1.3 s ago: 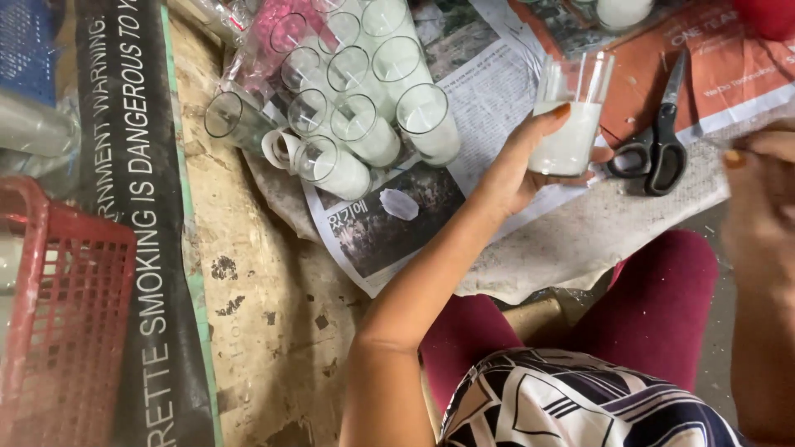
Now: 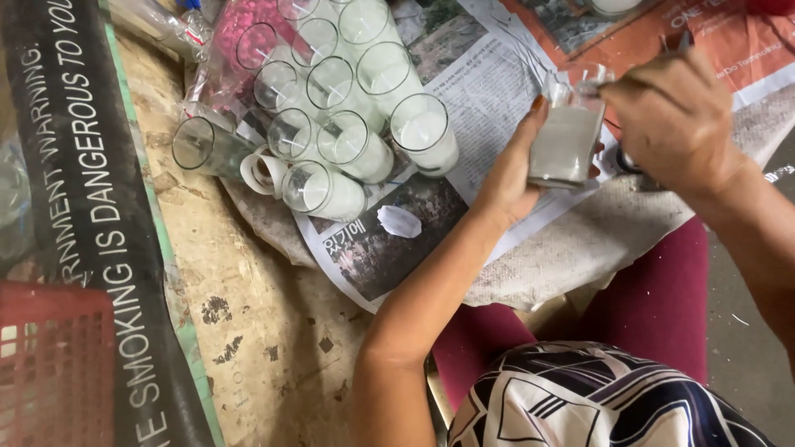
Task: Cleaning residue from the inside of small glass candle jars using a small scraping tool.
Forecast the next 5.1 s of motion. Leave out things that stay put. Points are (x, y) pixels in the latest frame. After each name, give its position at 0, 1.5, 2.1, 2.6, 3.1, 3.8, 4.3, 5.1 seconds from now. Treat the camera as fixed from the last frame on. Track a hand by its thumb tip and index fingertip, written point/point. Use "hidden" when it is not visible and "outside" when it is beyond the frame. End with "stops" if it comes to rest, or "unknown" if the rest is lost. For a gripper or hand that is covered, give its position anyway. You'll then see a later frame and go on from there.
glass candle jar with white wax: (568, 129) (565, 141) (570, 149) (569, 150) (568, 144) (568, 145) (555, 126) (551, 135)
small metal razor blade: (591, 88) (574, 150) (606, 98) (586, 109) (564, 154) (610, 61) (567, 147) (567, 158)
left hand: (538, 106)/(576, 120) (534, 106)/(565, 109) (542, 116)/(573, 115) (539, 114)/(582, 119) (538, 114)/(569, 116) (527, 116)/(548, 96) (514, 102)/(520, 87) (505, 99)/(556, 95)
right hand: (618, 69)/(611, 91) (622, 129)/(595, 149) (615, 89)/(615, 104) (624, 94)/(602, 114) (587, 145)/(582, 155) (653, 34)/(644, 75) (589, 137)/(586, 149) (591, 146)/(589, 157)

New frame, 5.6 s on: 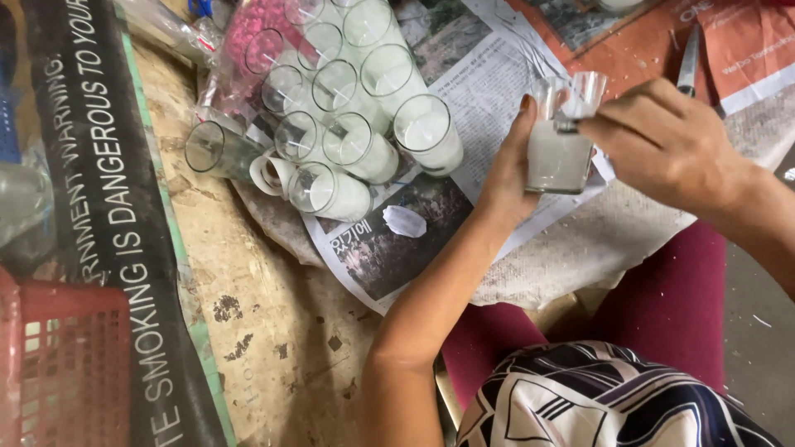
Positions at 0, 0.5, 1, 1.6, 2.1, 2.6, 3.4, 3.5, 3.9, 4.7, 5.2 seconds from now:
glass candle jar with white wax: (563, 135) (564, 140) (549, 131) (557, 136) (552, 127) (551, 124) (538, 126) (546, 128) (552, 130) stops
small metal razor blade: (566, 125) (585, 106) (554, 152) (606, 55) (572, 100) (572, 156) (568, 159) (550, 147) (554, 115) (571, 114) (602, 71)
left hand: (526, 102)/(570, 92) (522, 98)/(582, 107) (517, 97)/(561, 109) (527, 106)/(582, 115) (520, 103)/(552, 101) (514, 96)/(554, 91) (500, 93)/(557, 89) (514, 97)/(565, 95) (520, 95)/(566, 100) (515, 96)/(558, 88) (512, 102)/(556, 93)
right hand: (594, 106)/(589, 126) (621, 88)/(597, 108) (598, 132)/(575, 146) (645, 29)/(635, 64) (584, 101)/(584, 104) (600, 139)/(597, 157) (587, 146)/(586, 155) (588, 130)/(572, 147) (572, 95)/(569, 109) (612, 104)/(598, 124) (628, 77)/(615, 78)

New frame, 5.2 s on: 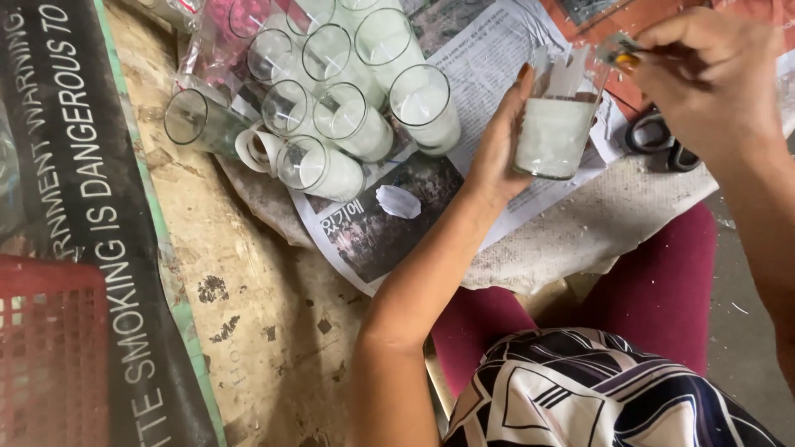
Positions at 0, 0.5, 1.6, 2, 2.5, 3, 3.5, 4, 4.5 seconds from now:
glass candle jar with white wax: (560, 114) (551, 108) (553, 100) (554, 111) (558, 107) (564, 84) (582, 93) (593, 90) (602, 99)
small metal razor blade: (614, 50) (574, 83) (553, 112) (550, 70) (565, 87) outside (704, 17) (609, 77) (597, 73)
left hand: (518, 80)/(562, 73) (511, 72)/(555, 72) (530, 60)/(567, 58) (521, 69)/(560, 83) (523, 69)/(542, 60) (599, 123)/(541, 52) (594, 130)/(559, 61) (594, 122)/(561, 65) (614, 132)/(583, 56)
right hand: (640, 57)/(626, 57) (609, 72)/(599, 97) (590, 81)/(572, 107) (594, 44)/(572, 67) (608, 70)/(583, 86) outside (726, 28)/(719, 6) (633, 63)/(629, 77) (655, 28)/(623, 63)

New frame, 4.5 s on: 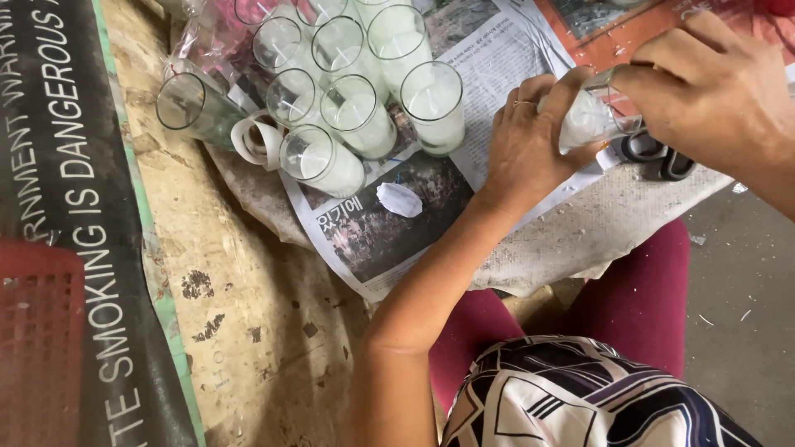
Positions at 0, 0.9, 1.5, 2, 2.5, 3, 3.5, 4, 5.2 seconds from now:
small metal razor blade: (598, 86) (602, 95) (605, 99) (623, 89) (612, 86) (621, 107) (621, 96) (642, 92) (650, 105)
right hand: (652, 47)/(622, 78) (626, 69)/(613, 92) (651, 71)/(633, 92) (645, 65)/(642, 95) (667, 52)/(646, 89) (658, 81)/(627, 94) (654, 65)/(635, 90) (684, 60)/(660, 82) (680, 89)/(664, 96)

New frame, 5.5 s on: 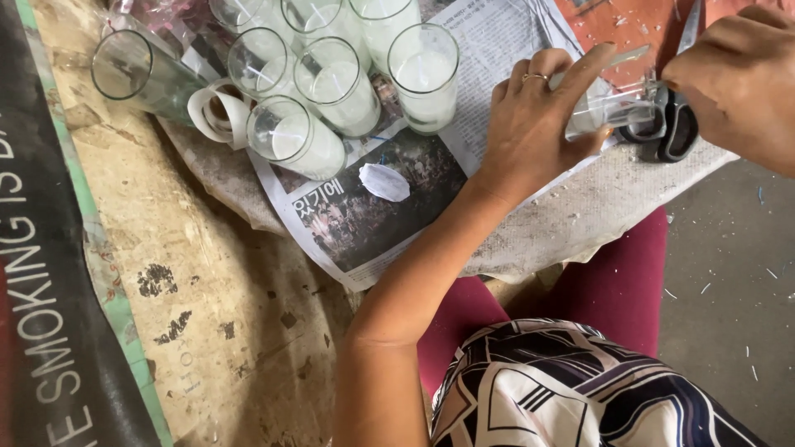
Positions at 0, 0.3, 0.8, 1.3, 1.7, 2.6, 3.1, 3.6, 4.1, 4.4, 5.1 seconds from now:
glass candle jar with white wax: (610, 94) (604, 93) (607, 96) (613, 98) (611, 97) (620, 101) (621, 101) (628, 99) stops
small metal razor blade: (653, 86) (625, 85) (618, 91) (607, 98) (633, 89) hidden hidden hidden hidden hidden hidden
left hand: (613, 133)/(604, 48) (608, 133)/(588, 56) (615, 133)/(598, 60) (617, 128)/(606, 61) (604, 132)/(608, 59) (631, 136)/(617, 62) (638, 131)/(619, 62) (561, 96)/(634, 66) (621, 117)/(632, 65) (590, 110)/(632, 68) (613, 130)/(633, 66)
right hand: (685, 64)/(665, 77) (639, 52)/(633, 66) (655, 70)/(645, 78) (649, 85)/(620, 84) (667, 61)/(656, 79) (675, 74)/(658, 79) (659, 93)/(663, 93) (651, 100)/(639, 70) (649, 96)/(673, 111) (646, 107)/(645, 98) (669, 91)/(686, 114)

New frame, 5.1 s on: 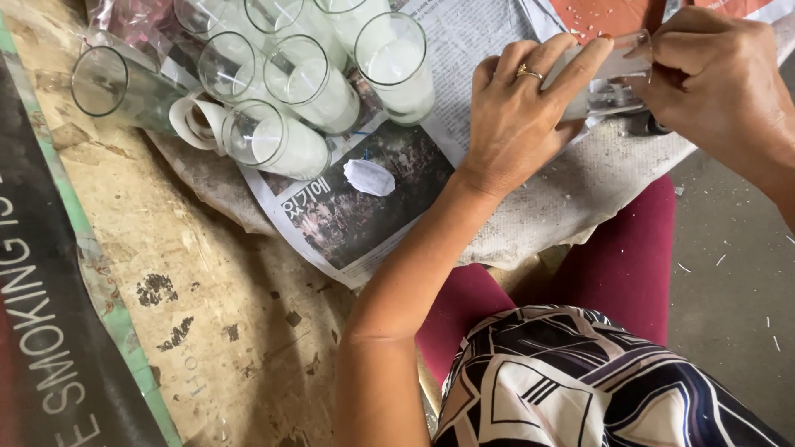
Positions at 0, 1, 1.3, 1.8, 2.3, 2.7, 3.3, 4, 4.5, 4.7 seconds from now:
glass candle jar with white wax: (602, 77) (562, 41) (545, 33) (544, 75) (537, 74) (533, 69) (596, 67) (597, 75) stops
small metal razor blade: hidden (653, 79) (661, 34) outside outside outside outside (617, 44) (595, 59) (598, 63)
left hand: (593, 108)/(602, 40) (551, 43)/(590, 18) (550, 73)/(529, 11) (509, 42)/(569, 55) (504, 44)/(550, 40) (495, 38)/(552, 56) (600, 112)/(572, 26) (593, 112)/(584, 30) (579, 113)/(584, 32) (581, 113)/(586, 32)
right hand: (649, 62)/(668, 85) (672, 66)/(664, 67) (686, 32)/(678, 32) outside/(625, 21) outside/(638, 22) outside/(613, 7) outside (629, 12)/(624, 31) (651, 23)/(609, 43) (649, 31)/(610, 48)

